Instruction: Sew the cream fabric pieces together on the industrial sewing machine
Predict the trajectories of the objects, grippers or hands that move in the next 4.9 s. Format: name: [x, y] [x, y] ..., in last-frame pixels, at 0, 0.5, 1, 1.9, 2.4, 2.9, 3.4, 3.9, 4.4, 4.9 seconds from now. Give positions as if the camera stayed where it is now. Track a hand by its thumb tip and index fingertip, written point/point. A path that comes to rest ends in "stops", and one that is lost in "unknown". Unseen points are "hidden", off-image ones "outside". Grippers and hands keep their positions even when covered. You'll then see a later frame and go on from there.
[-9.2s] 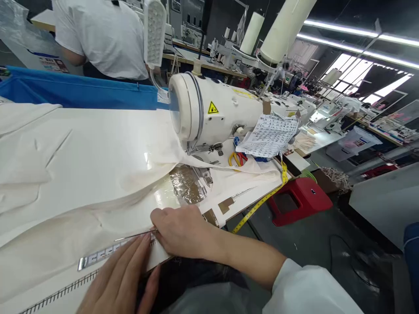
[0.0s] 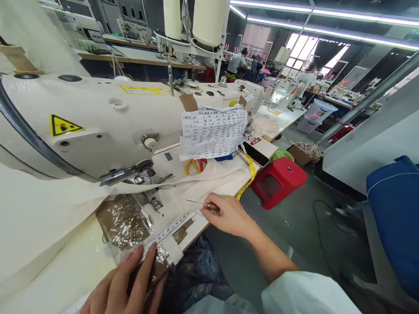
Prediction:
white and yellow measuring tape: [174, 227] [177, 228] [180, 227] [207, 305] [243, 173] stops
wooden-handled awl: [205, 205] [198, 200] [198, 200] [240, 207] [224, 190] [220, 198] [223, 189] hidden hidden outside
cream fabric piece with bound edges: [85, 222] [76, 230] [68, 239] outside outside outside outside hidden hidden outside
right hand: [204, 211]/[205, 212] [192, 208]/[196, 206] [193, 208]/[197, 207] [229, 210]/[236, 219] [215, 195]/[216, 178] [217, 197]/[216, 194] [222, 191]/[213, 185] unknown

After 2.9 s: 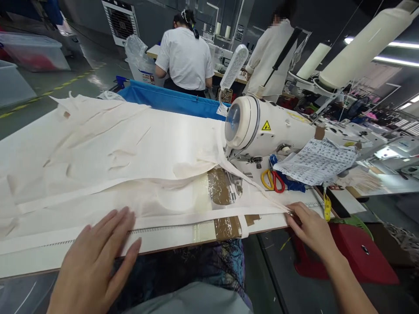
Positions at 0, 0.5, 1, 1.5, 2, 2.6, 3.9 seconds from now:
wooden-handled awl: [291, 215] [309, 209] [256, 234] [146, 229] [187, 199] [189, 197] [181, 194]
cream fabric piece with bound edges: [164, 199] [160, 201] [99, 221] [115, 220] [174, 118] [210, 135] [210, 135]
cream fabric piece: [92, 153] [92, 153] [92, 153] [92, 153] [92, 153] [92, 153] [80, 167]
left hand: [136, 246]/[138, 213] [154, 253]/[155, 218] [145, 255]/[144, 223] unknown
right hand: [290, 212]/[286, 210] [308, 210]/[297, 201] [249, 225]/[229, 218] [155, 228]/[139, 227] [195, 198]/[183, 194] [194, 198]/[178, 191] [190, 196]/[179, 196]

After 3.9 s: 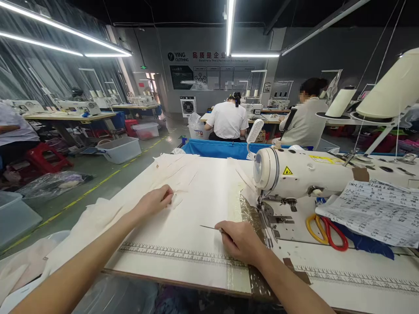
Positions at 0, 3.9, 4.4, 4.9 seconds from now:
wooden-handled awl: [217, 229] [364, 280] outside outside
cream fabric piece: [160, 201] [225, 213] [168, 211] [168, 211]
right hand: [224, 232]/[215, 231] [372, 283]/[349, 269] outside outside

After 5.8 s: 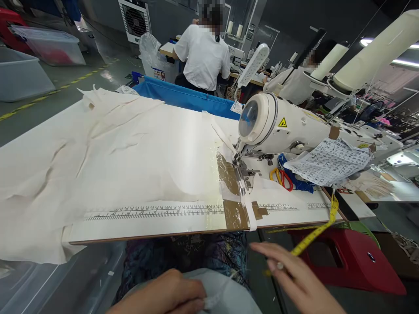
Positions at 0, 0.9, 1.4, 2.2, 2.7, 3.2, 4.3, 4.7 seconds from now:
white and yellow measuring tape: [314, 234] [178, 207] [175, 197] [184, 196] [192, 197] [203, 198] [232, 194] [221, 193]
wooden-handled awl: [278, 264] [198, 199] [196, 190] [202, 191] [205, 194] [201, 192] [237, 194] [237, 195]
left hand: [210, 302]/outside [165, 206]/[160, 211] [153, 218]/[166, 198] [157, 218]/[165, 197] unknown
right hand: [268, 267]/[254, 253] [194, 206]/[197, 214] [190, 195]/[196, 204] [201, 195]/[202, 202] [204, 196]/[205, 199] [203, 196]/[205, 197] [238, 199]/[241, 202] [235, 198]/[238, 200]

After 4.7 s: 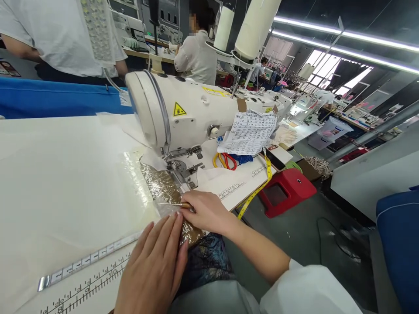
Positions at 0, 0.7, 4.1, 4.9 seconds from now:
white and yellow measuring tape: [128, 241] [193, 208] [272, 168] [272, 168]
wooden-handled awl: [181, 206] [214, 191] [269, 289] [265, 263]
cream fabric piece: [75, 222] [75, 222] [105, 245] [128, 225]
left hand: [183, 246]/[182, 216] [187, 241]/[192, 210] [145, 242]/[132, 248] [168, 215]/[169, 190]
right hand: [181, 210]/[183, 212] [212, 197]/[210, 198] [251, 296]/[248, 310] [250, 266]/[244, 278]

